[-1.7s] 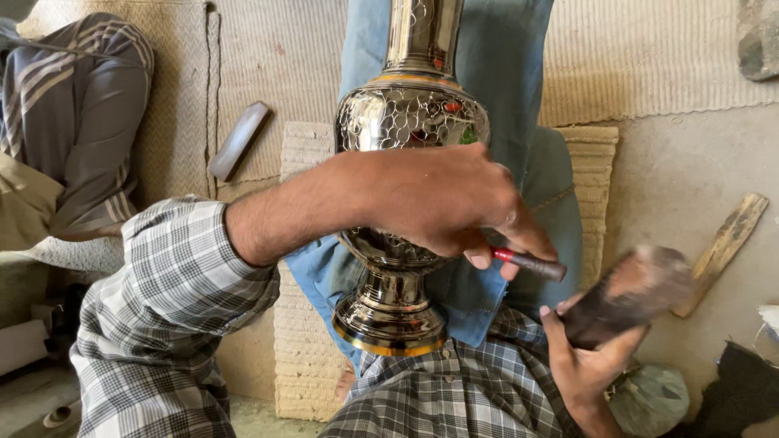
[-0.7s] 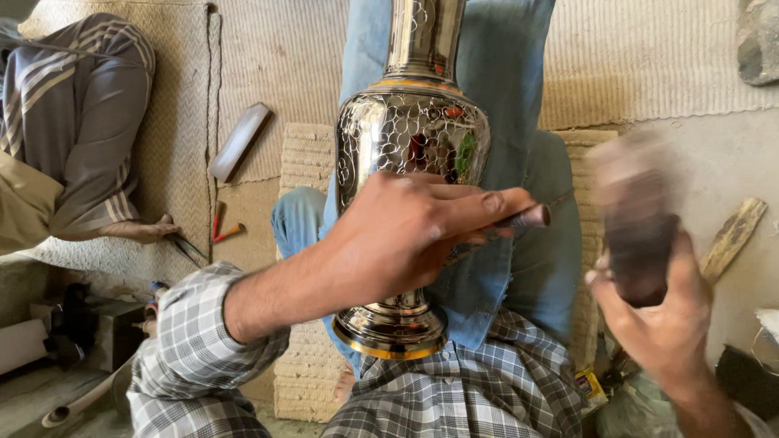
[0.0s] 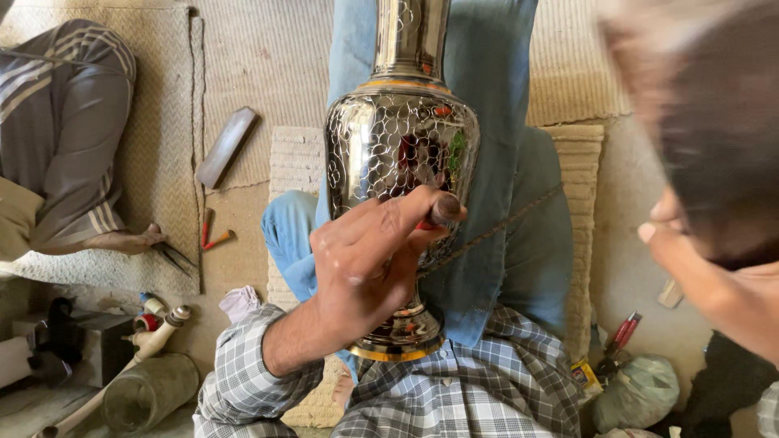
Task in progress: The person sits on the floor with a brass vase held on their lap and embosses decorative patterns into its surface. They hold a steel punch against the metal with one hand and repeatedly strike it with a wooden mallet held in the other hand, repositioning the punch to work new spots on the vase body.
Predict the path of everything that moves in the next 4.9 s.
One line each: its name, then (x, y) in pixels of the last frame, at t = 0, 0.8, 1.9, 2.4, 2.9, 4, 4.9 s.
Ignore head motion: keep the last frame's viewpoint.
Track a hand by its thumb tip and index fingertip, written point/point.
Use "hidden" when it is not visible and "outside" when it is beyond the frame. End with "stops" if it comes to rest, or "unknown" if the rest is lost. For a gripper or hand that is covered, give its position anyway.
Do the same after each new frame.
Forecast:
steel punch with red band: (438, 213) (386, 221) (457, 197) (509, 208) (516, 244) (515, 272) (564, 206)
dark wooden mallet: (706, 128) (551, 198) (588, 193) (647, 292) (694, 366) (674, 366) (680, 252)
left hand: (425, 226)/(444, 194) (420, 225)/(382, 204) (452, 209)/(478, 149) (484, 241)/(546, 185) (478, 266)/(567, 243) (469, 284)/(564, 299) (518, 211)/(601, 188)
right hand: (633, 229)/(654, 216) (683, 243)/(610, 175) (641, 253)/(655, 159) (498, 294)/(581, 236) (599, 325)/(681, 327) (576, 306)/(631, 314) (592, 273)/(688, 244)

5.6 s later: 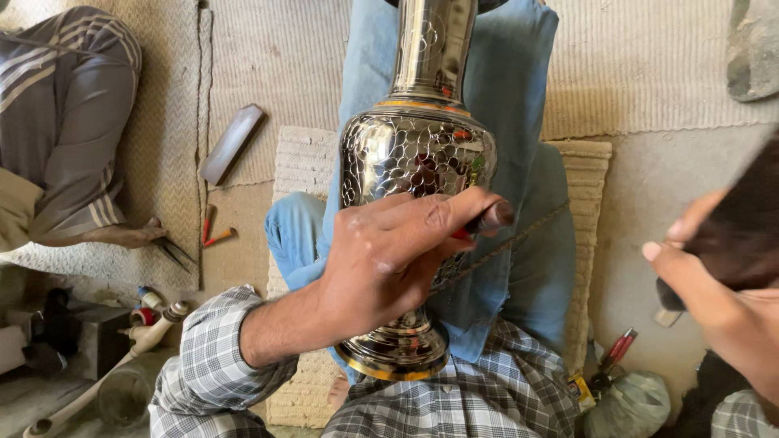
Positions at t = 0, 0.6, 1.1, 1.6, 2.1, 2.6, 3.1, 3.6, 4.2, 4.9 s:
steel punch with red band: (484, 220) (418, 203) (377, 174) (521, 206) (518, 275) (500, 304) (503, 298) (531, 270) (541, 266) (468, 140)
dark wooden mallet: (736, 231) (586, 155) (576, 176) (720, 278) (601, 312) (615, 353) (655, 364) (702, 356) (638, 274) (669, 93)
left hand: (437, 237)/(485, 196) (421, 214)/(419, 191) (413, 197)/(381, 158) (488, 229)/(557, 178) (477, 289)/(554, 270) (467, 310)/(542, 315) (464, 303)/(539, 305) (497, 280)/(573, 262) (486, 258)/(576, 250) (452, 172)/(469, 94)
right hand: (657, 243)/(682, 234) (714, 233)/(677, 158) (689, 222)/(669, 127) (622, 281)/(702, 268) (573, 316)/(630, 309) (554, 322)/(580, 323) (564, 326)/(670, 332) (621, 322)/(751, 345) (610, 292)/(664, 275) (768, 183)/outside

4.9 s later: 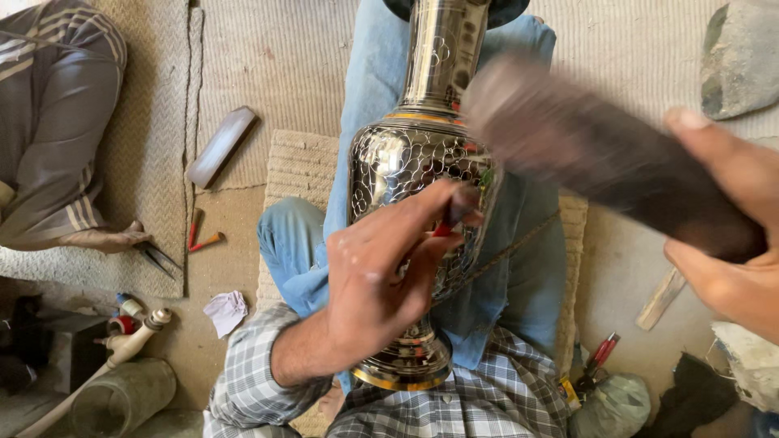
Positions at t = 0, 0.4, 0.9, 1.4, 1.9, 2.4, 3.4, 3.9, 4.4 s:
steel punch with red band: (454, 212) (425, 232) (416, 230) (408, 229) (399, 227) (479, 209) (404, 161) (543, 211) (547, 241)
dark wooden mallet: (609, 158) (556, 185) (549, 211) (570, 190) (542, 150) (643, 143) (691, 318) (744, 308) (738, 388)
left hand: (441, 230)/(455, 185) (432, 239)/(422, 215) (426, 237)/(378, 215) (454, 227)/(446, 199) (432, 237)/(388, 214) (475, 231)/(476, 189) (423, 193)/(409, 139) (513, 230)/(586, 189) (507, 254)/(595, 238)
right hand: (679, 233)/(683, 156) (698, 215)/(647, 150) (740, 207)/(610, 193) (750, 192)/(660, 140) (713, 197)/(627, 128) (719, 229)/(682, 134) (514, 283)/(653, 248) (610, 330)/(691, 297) (664, 338)/(655, 335)

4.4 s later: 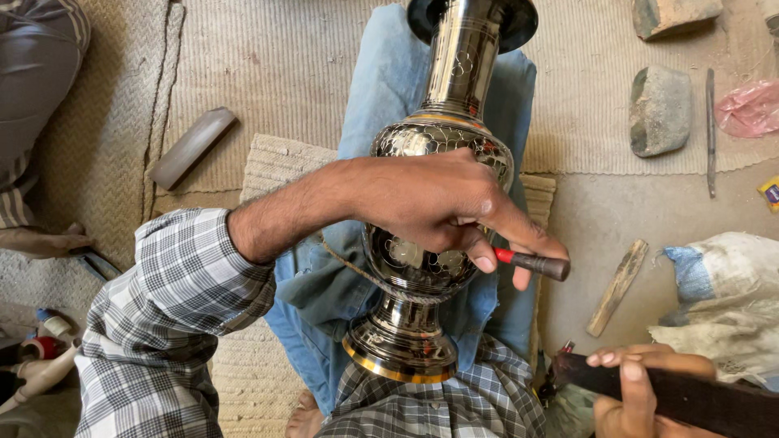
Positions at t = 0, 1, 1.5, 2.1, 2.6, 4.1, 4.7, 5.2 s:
steel punch with red band: (527, 262) (502, 219) (453, 193) (421, 213) (506, 218) (508, 244) (446, 208) (414, 231)
dark wooden mallet: (682, 394) (656, 226) (690, 118) (539, 174) (657, 206) (694, 271) (592, 137) (518, 186)
left hand: (489, 275)/(570, 260) (481, 234)/(529, 199) (452, 217)/(461, 162) (442, 228)/(420, 182) (489, 239)/(526, 186) (474, 252)/(526, 224) (448, 230)/(446, 179) (428, 238)/(410, 201)
right hand: (617, 353)/(613, 350) (613, 287)/(671, 237) (633, 219)/(646, 199) (659, 196)/(603, 112) (640, 273)/(673, 233) (609, 295)/(635, 282) (638, 205)/(628, 142) (653, 194)/(561, 136)

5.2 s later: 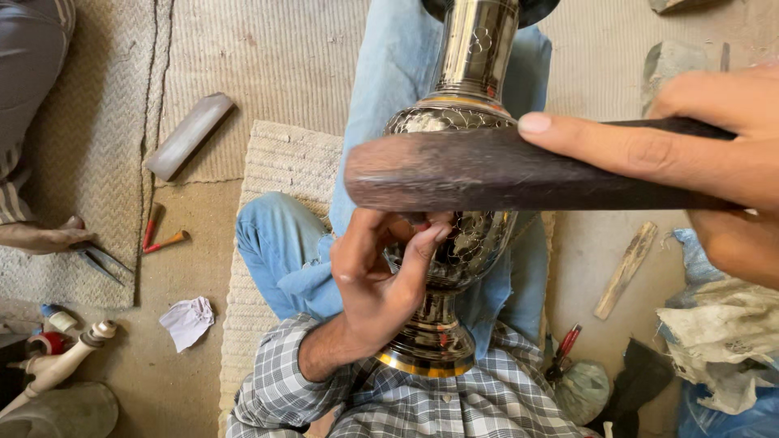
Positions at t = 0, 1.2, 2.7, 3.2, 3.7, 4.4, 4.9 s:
steel punch with red band: (417, 220) (517, 240) (421, 233) (400, 234) (452, 218) (506, 283) (502, 302)
dark wooden mallet: (529, 168) (684, 219) (514, 195) (485, 186) (690, 123) (666, 274) (581, 302)
left hand: (433, 227)/(412, 188) (489, 253)/(535, 220) (431, 236)/(427, 198) (423, 248)/(398, 218) (456, 239)/(455, 198) (477, 285)/(527, 269) (476, 291)/(527, 295)
right hand: (678, 172)/(579, 110) (627, 279)/(686, 226) (616, 210)/(575, 146) (627, 204)/(522, 159) (655, 206)/(635, 136) (600, 303)/(637, 268) (585, 305)/(599, 310)

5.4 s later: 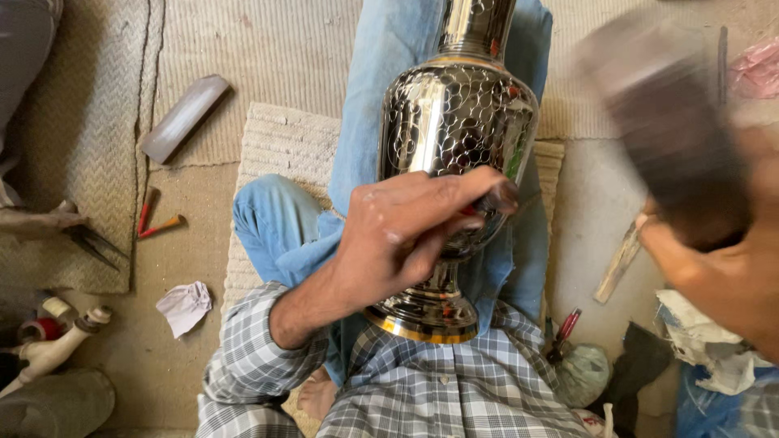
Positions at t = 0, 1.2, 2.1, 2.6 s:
steel punch with red band: (489, 202) hidden (515, 208) (526, 256)
dark wooden mallet: (669, 134) (515, 164) (720, 140) (620, 256)
left hand: (461, 214)/(494, 174) (419, 207)/(385, 164) (487, 225)/(523, 190) (489, 247)/(544, 240)
right hand: (645, 223)/(663, 157) (682, 161)/(543, 108) (651, 228)/(672, 206) (624, 265)/(655, 250)

